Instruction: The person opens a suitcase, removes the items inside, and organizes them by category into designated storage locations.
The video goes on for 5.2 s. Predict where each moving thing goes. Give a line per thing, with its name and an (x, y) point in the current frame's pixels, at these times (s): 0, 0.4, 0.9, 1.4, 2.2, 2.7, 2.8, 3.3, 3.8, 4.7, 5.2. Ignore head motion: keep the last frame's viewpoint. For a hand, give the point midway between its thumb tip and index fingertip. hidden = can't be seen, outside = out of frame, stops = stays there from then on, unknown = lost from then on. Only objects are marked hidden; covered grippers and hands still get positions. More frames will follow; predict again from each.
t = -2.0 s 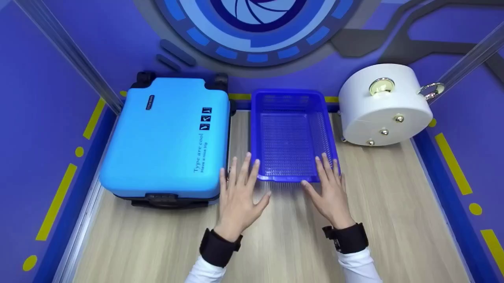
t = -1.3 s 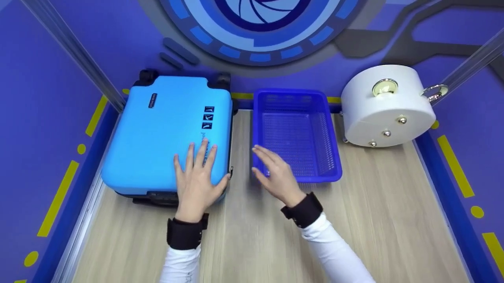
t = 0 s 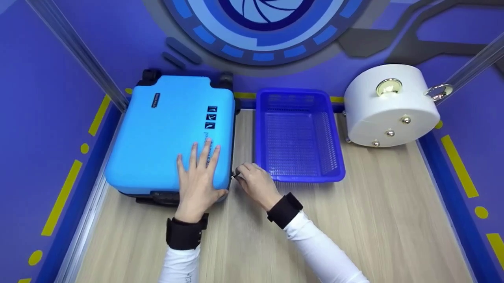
light blue hard-shell suitcase: (173, 137) (174, 137) (174, 138) (174, 138) (179, 140) (179, 140) (179, 141) (179, 141) (182, 142) (189, 147) (190, 148)
left hand: (227, 172) (227, 172) (224, 174) (226, 177) (235, 177) (230, 179) (223, 180) (206, 179) (213, 179) (227, 180) (207, 185)
right hand: (240, 177) (240, 179) (243, 186) (239, 194) (247, 198) (246, 199) (246, 199) (246, 199) (249, 199) (255, 204) (250, 205)

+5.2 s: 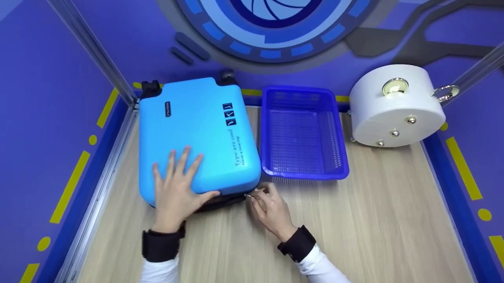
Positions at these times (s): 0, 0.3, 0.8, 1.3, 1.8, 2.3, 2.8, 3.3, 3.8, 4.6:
light blue hard-shell suitcase: (197, 141) (197, 141) (194, 142) (192, 145) (191, 145) (182, 143) (182, 142) (181, 143) (182, 141) (187, 138)
left hand: (213, 178) (203, 177) (205, 181) (209, 182) (208, 181) (209, 171) (206, 179) (200, 180) (206, 178) (216, 174)
right hand: (254, 200) (255, 198) (257, 195) (257, 197) (248, 200) (247, 183) (246, 186) (237, 197) (241, 191) (238, 199)

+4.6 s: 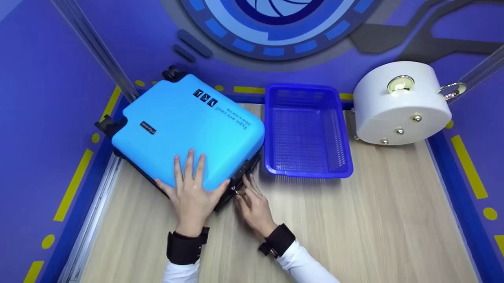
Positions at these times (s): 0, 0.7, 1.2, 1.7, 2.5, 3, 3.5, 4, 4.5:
light blue hard-shell suitcase: (190, 137) (189, 136) (190, 136) (192, 136) (195, 134) (196, 134) (194, 126) stops
left hand: (219, 173) (211, 187) (214, 183) (222, 179) (220, 181) (219, 179) (230, 161) (232, 160) unknown
right hand: (241, 198) (246, 186) (242, 194) (245, 198) (248, 198) (246, 202) (254, 184) (255, 188) (252, 189)

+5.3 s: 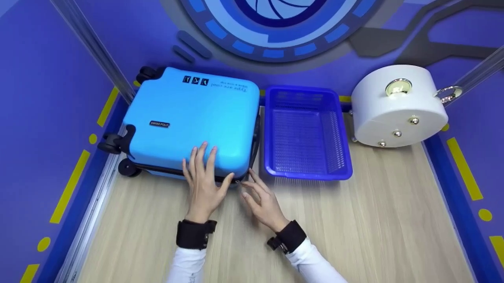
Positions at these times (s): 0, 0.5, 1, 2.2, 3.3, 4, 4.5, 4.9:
left hand: (228, 165) (233, 192) (243, 192) (230, 194) (195, 188) (183, 186) (182, 188) (181, 190)
right hand: (246, 191) (251, 171) (242, 165) stops

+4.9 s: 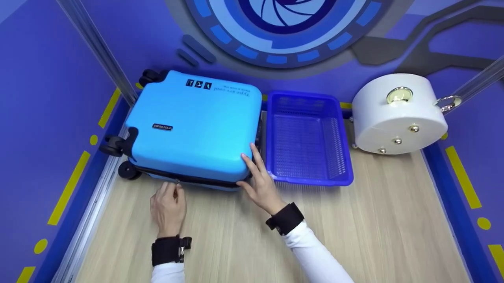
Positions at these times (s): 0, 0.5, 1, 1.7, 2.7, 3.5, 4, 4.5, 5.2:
left hand: (182, 194) (194, 200) (200, 199) (187, 199) (170, 203) (194, 213) (187, 216) (176, 216) (175, 209)
right hand: (244, 172) (254, 162) (244, 162) (238, 163) (243, 156) (243, 152) (228, 161) stops

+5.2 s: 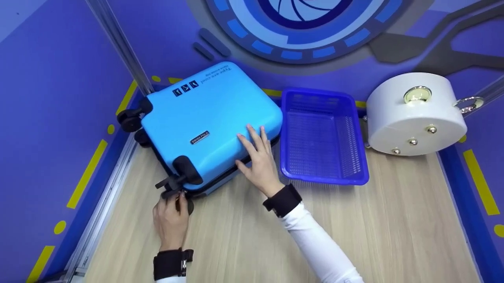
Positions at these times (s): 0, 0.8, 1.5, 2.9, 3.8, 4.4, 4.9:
left hand: (186, 198) (194, 208) (240, 199) (212, 192) (192, 186) (191, 190) (178, 183)
right hand: (242, 151) (243, 148) (260, 126) (235, 159) stops

